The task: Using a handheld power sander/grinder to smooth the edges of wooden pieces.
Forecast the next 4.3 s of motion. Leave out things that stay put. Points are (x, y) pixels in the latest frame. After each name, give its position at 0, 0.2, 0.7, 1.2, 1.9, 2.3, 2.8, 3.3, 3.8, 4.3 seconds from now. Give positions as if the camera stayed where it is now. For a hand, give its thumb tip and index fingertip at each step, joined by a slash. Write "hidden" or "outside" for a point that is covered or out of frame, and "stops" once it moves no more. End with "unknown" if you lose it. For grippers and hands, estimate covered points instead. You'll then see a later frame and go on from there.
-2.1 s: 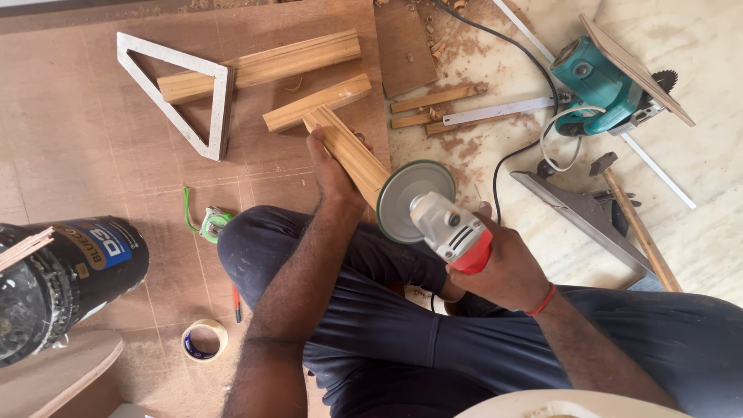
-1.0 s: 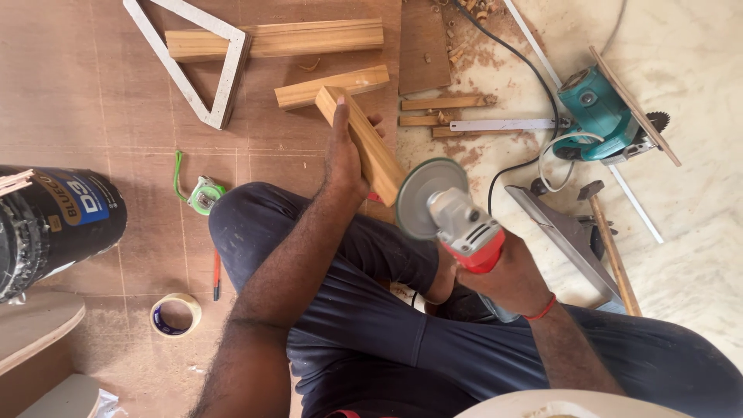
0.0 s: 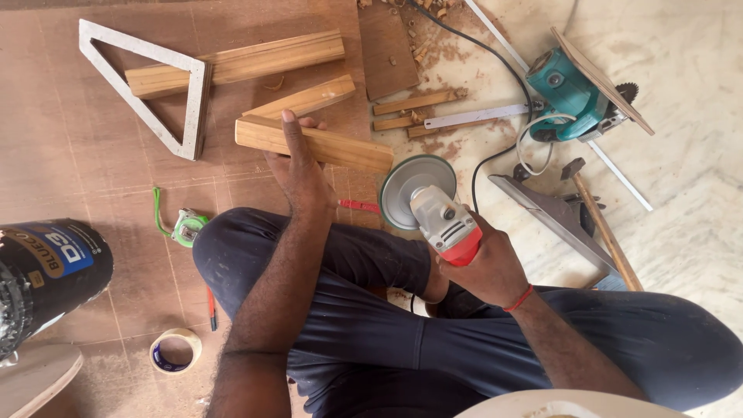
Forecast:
red angle grinder with sanding disc: (447, 226) (448, 216) (450, 223) (438, 242) (439, 235) (432, 247) (435, 248) (443, 236) (450, 230) (463, 217)
wooden piece with angled end: (315, 143) (316, 146) (322, 149) (333, 151) (336, 150) (331, 150) (324, 152) (322, 151) (324, 149) (309, 136)
left hand: (288, 115)/(286, 117) (293, 116)/(295, 120) (293, 116)/(297, 122) (298, 116)/(327, 128) (303, 116)/(334, 129) (299, 118)/(317, 127) (290, 119)/(293, 126) (294, 119)/(296, 123) (296, 117)/(296, 119) (292, 100)/(230, 95)
right hand: (438, 260)/(446, 217) (439, 248)/(451, 215) (443, 254)/(452, 213) (437, 278)/(437, 239) (435, 273)/(435, 231) (437, 280)/(438, 236) (440, 279)/(439, 236) (440, 265)/(444, 237) (445, 265)/(448, 233) (446, 258)/(453, 225)

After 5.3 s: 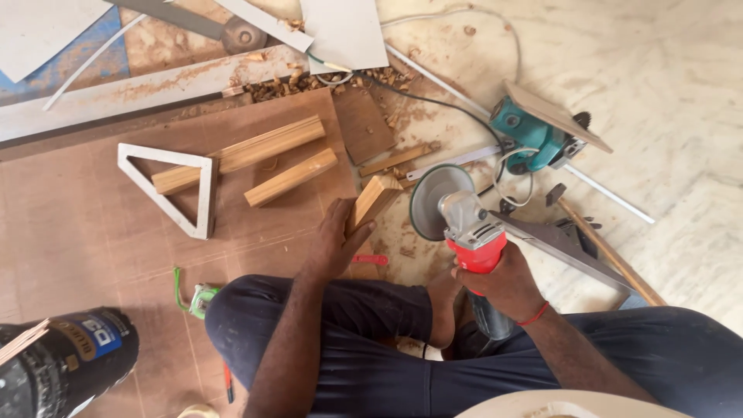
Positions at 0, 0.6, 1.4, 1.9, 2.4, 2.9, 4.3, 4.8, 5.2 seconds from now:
red angle grinder with sanding disc: (475, 239) (473, 234) (450, 240) (463, 241) (446, 244) (463, 238) (476, 237) (461, 241) (475, 242)
wooden piece with angled end: (370, 204) (374, 210) (355, 207) (360, 203) (356, 208) (364, 214) (365, 225) (368, 217) (366, 210)
left hand: (372, 225)/(358, 201) (380, 228)/(368, 206) (367, 224)/(358, 195) (363, 222)/(351, 189) (366, 227)/(363, 204) (368, 228)/(363, 204) (357, 220)/(364, 200) (365, 231)/(369, 207) (352, 231)/(357, 201)
right hand: (457, 272)/(458, 249) (457, 273)/(460, 250) (446, 280)/(442, 251) (456, 282)/(454, 253) (446, 282)/(444, 245) (456, 275)/(457, 243) (468, 275)/(472, 242) (454, 281)/(453, 257) (467, 283)/(465, 260)

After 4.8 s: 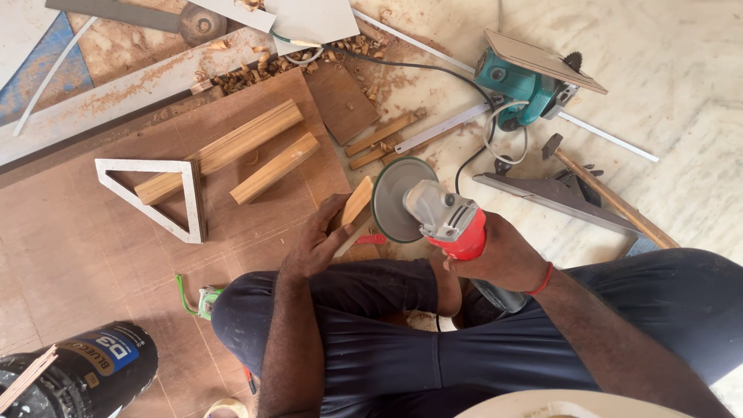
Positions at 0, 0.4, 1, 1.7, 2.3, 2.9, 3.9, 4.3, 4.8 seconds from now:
red angle grinder with sanding disc: (453, 223) (469, 222) (467, 222) (466, 228) (450, 228) (447, 221) (460, 218) (469, 219) (457, 231)
wooden piece with angled end: (356, 209) (353, 202) (348, 206) (349, 213) (341, 212) (348, 226) (352, 231) (352, 227) (342, 207)
left hand: (353, 224)/(357, 198) (341, 225)/(343, 194) (332, 228)/(337, 195) (336, 240)/(349, 202) (335, 238)/(345, 199) (349, 228)/(353, 202) (350, 225)/(362, 201) (339, 217)/(353, 196) (328, 194)/(329, 173)
right hand: (450, 266)/(446, 240) (463, 266)/(460, 242) (464, 267)/(458, 242) (464, 273)/(457, 246) (455, 277)/(446, 249) (449, 262)/(445, 232) (459, 254)/(460, 218) (469, 258)/(470, 222) (457, 269)/(456, 227)

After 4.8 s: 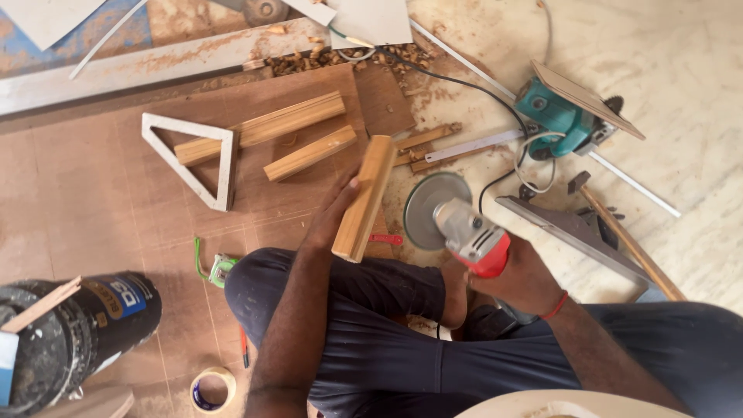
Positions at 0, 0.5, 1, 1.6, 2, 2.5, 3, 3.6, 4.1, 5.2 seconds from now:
red angle grinder with sanding disc: (475, 239) (426, 287) (449, 262) (472, 239) (432, 284) (454, 261) (520, 216) (506, 222) (486, 229) (442, 249)
wooden piece with angled end: (365, 199) (377, 201) (386, 212) (386, 218) (386, 212) (391, 224) (380, 217) (356, 173) (377, 179) (381, 168)
left hand: (355, 182)/(356, 163) (371, 186)/(378, 165) (375, 192)/(397, 176) (376, 199)/(398, 183) (375, 197)/(395, 179) (384, 205)/(407, 187) (355, 193)/(390, 185) (339, 181)/(338, 158) (377, 200)/(356, 160) (387, 200)/(351, 176)
right hand: (470, 276)/(474, 235) (437, 318)/(425, 283) (454, 300)/(449, 266) (469, 278)/(470, 243) (439, 314)/(436, 282) (456, 297)/(452, 257) (501, 256)/(510, 230) (487, 262)/(489, 234) (471, 271)/(469, 241) (448, 294)/(445, 253)

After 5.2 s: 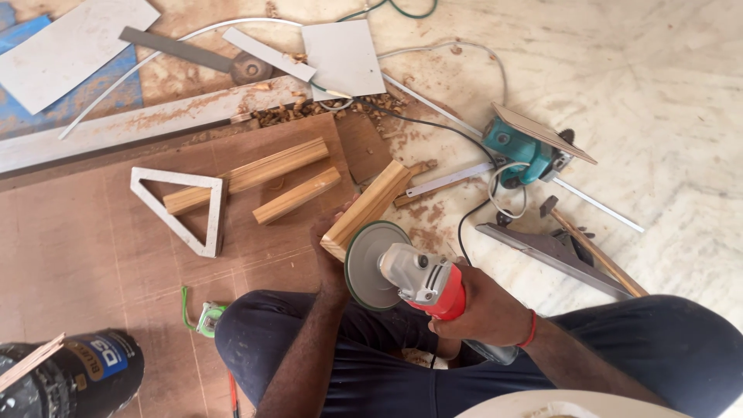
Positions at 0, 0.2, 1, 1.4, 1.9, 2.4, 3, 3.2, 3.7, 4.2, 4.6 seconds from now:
red angle grinder with sanding disc: (427, 282) (431, 276) (480, 239) (436, 262) (431, 273) (473, 232) (459, 247) (452, 250) (432, 269) (468, 241) (457, 241)
wooden piece with angled end: (366, 210) (366, 211) (360, 220) (364, 212) (374, 209) (346, 210) (354, 222) (352, 225) (385, 205) (355, 223) (352, 225)
left hand: (373, 239)/(338, 218) (377, 242)/(339, 220) (361, 244)/(331, 223) (365, 240)/(337, 213) (379, 243)/(349, 211) (344, 239)/(335, 219) (368, 237)/(344, 205) (372, 229)/(358, 207) (381, 239)/(357, 210) (347, 240)/(330, 222) (350, 239)/(328, 221)
right hand: (436, 325)/(431, 285) (439, 322)/(434, 288) (476, 281)/(470, 256) (439, 308)/(432, 279) (441, 319)/(431, 287) (470, 277)/(468, 258) (456, 293)/(455, 267) (452, 298)/(449, 270) (440, 313)/(431, 272) (466, 284)/(462, 262) (455, 285)/(450, 259)

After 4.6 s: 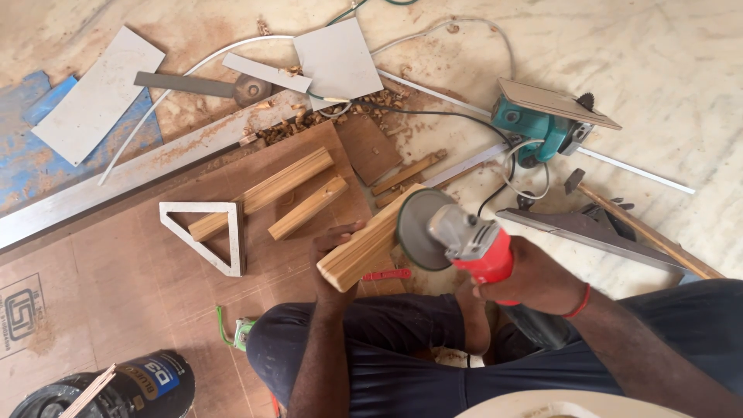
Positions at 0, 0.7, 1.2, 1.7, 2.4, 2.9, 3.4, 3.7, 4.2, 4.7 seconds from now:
red angle grinder with sanding disc: (478, 246) (459, 263) (464, 251) (428, 277) (484, 243) (456, 300) (499, 229) (508, 211) (529, 218) (603, 168)
wooden piece with angled end: (369, 239) (372, 235) (362, 241) (393, 216) (380, 242) (382, 235) (380, 250) (357, 230) (365, 200) (373, 234)
left hand: (368, 253)/(346, 237) (376, 246)/(353, 230) (372, 246)/(349, 230) (374, 247)/(357, 226) (373, 264)/(360, 247) (375, 261)/(364, 245) (376, 276)/(363, 259) (345, 242)/(328, 228) (364, 225)/(351, 199) (366, 247)/(355, 227)
right hand: (479, 293)/(473, 265) (465, 312)/(451, 275) (466, 297)/(460, 273) (442, 320)/(430, 282) (487, 290)/(483, 266) (474, 343)/(446, 303) (501, 273)/(497, 253) (498, 255)/(494, 238) (509, 259)/(505, 235) (560, 208)/(561, 179)

